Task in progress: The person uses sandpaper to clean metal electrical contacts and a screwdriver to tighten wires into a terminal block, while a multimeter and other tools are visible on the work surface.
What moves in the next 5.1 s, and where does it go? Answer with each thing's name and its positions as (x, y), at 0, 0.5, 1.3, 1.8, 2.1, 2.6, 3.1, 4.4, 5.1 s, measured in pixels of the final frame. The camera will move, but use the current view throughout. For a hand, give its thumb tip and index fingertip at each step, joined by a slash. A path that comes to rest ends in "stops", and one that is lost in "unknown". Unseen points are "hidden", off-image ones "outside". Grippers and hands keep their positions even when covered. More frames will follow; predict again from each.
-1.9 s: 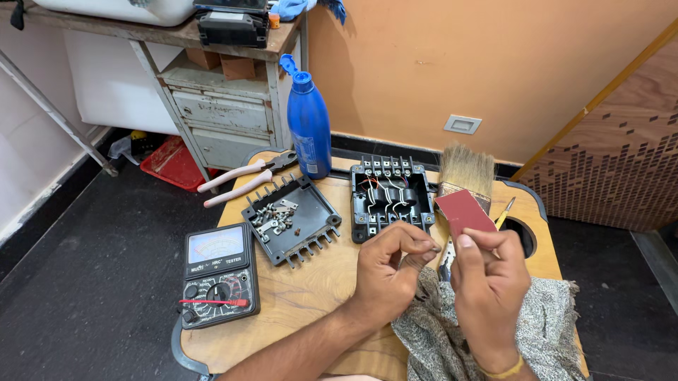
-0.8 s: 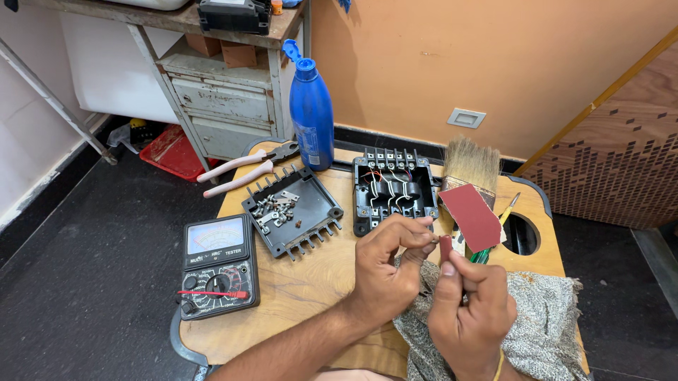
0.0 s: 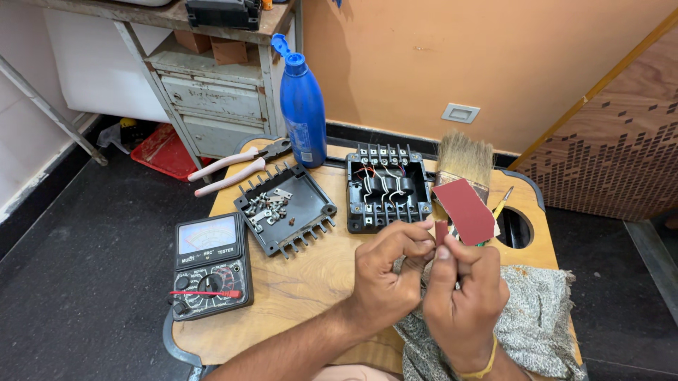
small folded red sandpaper strip: (442, 234) (438, 235) (444, 233) (443, 240) (444, 237) (435, 247) (451, 230) (435, 239) (442, 230)
small metal electrical contact: (434, 246) (431, 241) (438, 249) (434, 247) (436, 246) (427, 241) (445, 248) (427, 234) (436, 249)
left hand: (428, 247)/(423, 252) (423, 241)/(418, 248) (430, 247)/(427, 255) (429, 246)/(424, 251) (431, 243)/(427, 250) (426, 240)/(419, 241) (437, 248)/(438, 242) (424, 242)/(424, 230) (430, 252)/(431, 248)
right hand: (445, 250)/(452, 248) (442, 250)/(449, 248) (451, 251)/(455, 248) (449, 257)/(455, 254) (450, 253)/(455, 251) (439, 261)/(445, 258) (458, 243)/(462, 239) (446, 258)/(451, 248) (449, 249)/(452, 241)

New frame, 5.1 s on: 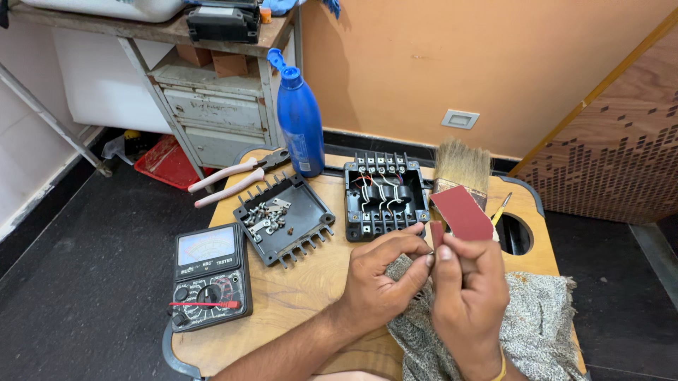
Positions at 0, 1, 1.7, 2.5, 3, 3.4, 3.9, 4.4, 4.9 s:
small folded red sandpaper strip: (438, 235) (427, 246) (428, 232) (432, 236) (476, 231) (437, 254) hidden hidden hidden
small metal electrical contact: (432, 254) (419, 239) (423, 245) (425, 251) (424, 248) (442, 264) (449, 267) (460, 283) (453, 286)
left hand: (426, 257)/(427, 253) (412, 244)/(417, 234) (420, 252)/(423, 241) (422, 256)/(424, 246) (414, 252)/(418, 245) (423, 273)/(434, 266) (427, 269)/(434, 267) (440, 296)/(446, 267) (437, 297)/(439, 277)
right hand: (445, 254)/(448, 246) (433, 266)/(436, 258) (438, 251)/(441, 242) (443, 255)/(444, 246) (494, 233)/(485, 229) (457, 280)/(444, 269) (455, 276)/(446, 268) (473, 282)/(454, 271) (462, 283)/(448, 277)

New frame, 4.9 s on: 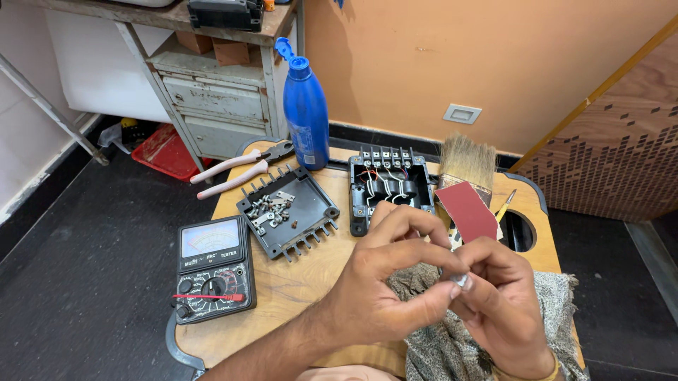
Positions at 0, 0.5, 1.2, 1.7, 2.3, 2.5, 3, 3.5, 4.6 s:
small folded red sandpaper strip: hidden hidden (449, 236) (456, 252) (454, 237) (445, 249) (460, 252) (452, 242) (444, 242)
small metal electrical contact: (463, 282) (452, 266) (454, 253) (436, 243) (448, 258) (438, 251) (434, 234) (444, 247) (437, 244)
left hand: (448, 292)/(451, 273) (448, 278)/(449, 256) (440, 260)/(446, 243) (427, 248)/(424, 239) (446, 264)/(439, 254) (439, 255)/(432, 247) (427, 239)/(425, 232) (438, 249)/(435, 244) (433, 248)/(427, 240)
right hand: (471, 279)/(456, 272) (477, 262)/(456, 262) (473, 255)/(451, 249) (471, 278)/(477, 253) (469, 260)/(466, 249) (458, 271)/(456, 261) (474, 273)/(476, 259) (463, 259)/(462, 249) (453, 261)/(458, 250)

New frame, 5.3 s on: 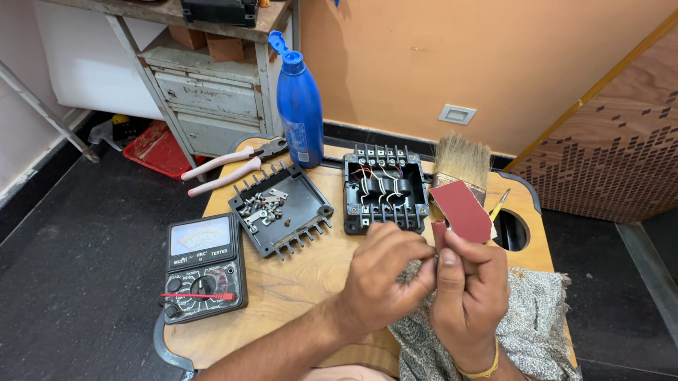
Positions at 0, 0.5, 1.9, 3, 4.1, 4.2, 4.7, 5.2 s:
small folded red sandpaper strip: (440, 236) (435, 234) (440, 234) (437, 230) (437, 235) (432, 248) (432, 238) (442, 234)
small metal electrical contact: (435, 256) (429, 245) (433, 253) (433, 253) (431, 254) (426, 246) (425, 248) (433, 259)
left hand: (434, 261)/(426, 252) (426, 250)/(423, 242) (427, 256)/(424, 248) (429, 257)/(426, 248) (428, 256)/(422, 247) (423, 250)/(420, 241) (420, 251)/(419, 242) (428, 261)/(426, 252)
right hand: (449, 253)/(453, 242) (444, 250)/(445, 239) (446, 252)/(453, 243) (447, 252)/(454, 242) (448, 259)/(451, 248) (439, 268)/(441, 258) (440, 260)/(443, 251) (450, 253)/(452, 243)

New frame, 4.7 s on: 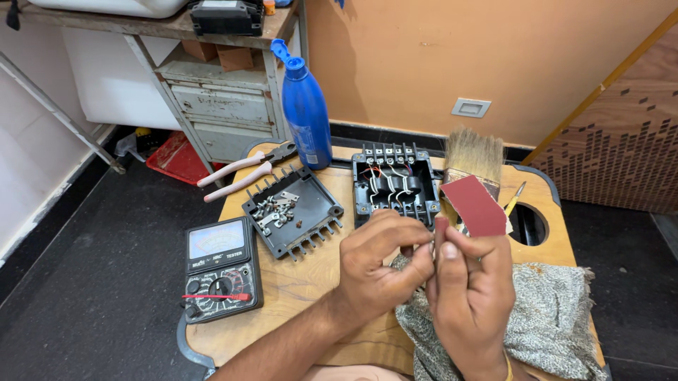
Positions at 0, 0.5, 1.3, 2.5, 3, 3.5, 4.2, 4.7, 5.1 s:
small folded red sandpaper strip: (441, 232) (450, 228) (474, 227) (462, 234) (496, 237) (467, 220) (466, 232) (450, 234) (449, 239)
small metal electrical contact: (432, 242) (441, 253) (450, 250) (455, 262) (456, 249) (451, 240) (434, 229) (442, 237) (440, 230)
left hand: (427, 245)/(426, 237) (436, 255)/(433, 246) (443, 255)/(442, 244) (452, 265)/(445, 257) (449, 259)/(450, 246) (438, 248)/(442, 244) (428, 233)/(433, 231) (429, 239)/(433, 238) (428, 239)/(433, 234)
right hand: (449, 254)/(452, 245) (460, 247)/(461, 236) (491, 221)/(475, 213) (478, 246)/(474, 246) (509, 261)/(512, 251) (460, 248)/(466, 227) (469, 250)/(481, 230) (457, 247)/(474, 226) (456, 250)/(463, 244)

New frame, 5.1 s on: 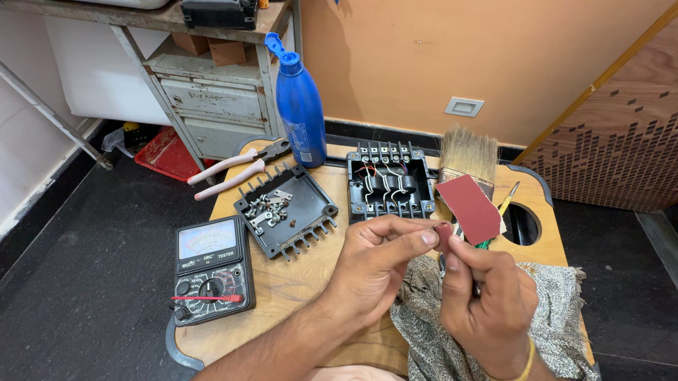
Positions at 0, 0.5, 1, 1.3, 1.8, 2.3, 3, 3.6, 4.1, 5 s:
small folded red sandpaper strip: (445, 238) (445, 242) (443, 251) (446, 254) (448, 250) (446, 260) (446, 256) (449, 254) (447, 258) (443, 249)
small metal electrical contact: (436, 230) (437, 230) (433, 242) (433, 244) (438, 245) (434, 250) (435, 247) (440, 246) (437, 252) (435, 242)
left hand: (424, 238)/(429, 234) (422, 243)/(426, 231) (423, 250)/(430, 234) (427, 253)/(439, 235) (431, 253)/(444, 234) (428, 255)/(439, 241) (429, 254)/(444, 239) (433, 256)/(445, 238) (431, 261)/(441, 242) (427, 252)/(433, 237)
right hand: (452, 250)/(459, 244) (462, 257)/(459, 248) (457, 267)/(459, 256) (448, 274)/(467, 240) (446, 263)/(460, 249) (467, 275)/(456, 261) (459, 270)/(456, 260) (453, 261)/(462, 252) (455, 266)/(466, 258) (445, 257)/(454, 256)

